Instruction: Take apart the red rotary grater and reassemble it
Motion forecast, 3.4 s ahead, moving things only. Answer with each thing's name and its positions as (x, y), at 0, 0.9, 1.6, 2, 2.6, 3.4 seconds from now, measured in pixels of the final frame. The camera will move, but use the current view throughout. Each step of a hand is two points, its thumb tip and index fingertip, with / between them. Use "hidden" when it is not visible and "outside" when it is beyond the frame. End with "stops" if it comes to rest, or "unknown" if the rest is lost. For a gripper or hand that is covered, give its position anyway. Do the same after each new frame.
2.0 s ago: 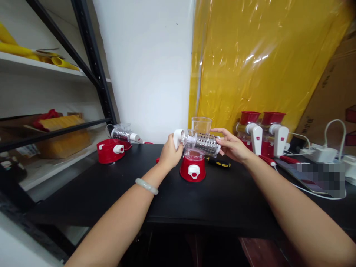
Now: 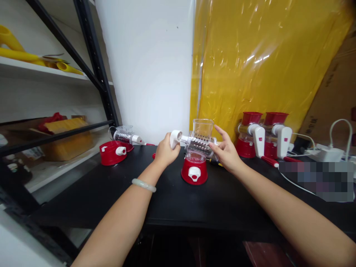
left hand: (178, 145)/(177, 136) (177, 144)/(176, 133) (178, 144)/(179, 130) (182, 141)/(180, 126) (182, 135)/(181, 127) (180, 137)/(181, 129)
right hand: (210, 144)/(215, 127) (206, 148)/(211, 127) (205, 147)/(210, 126) (207, 144)/(213, 124) (205, 143)/(213, 122) (203, 147)/(213, 126)

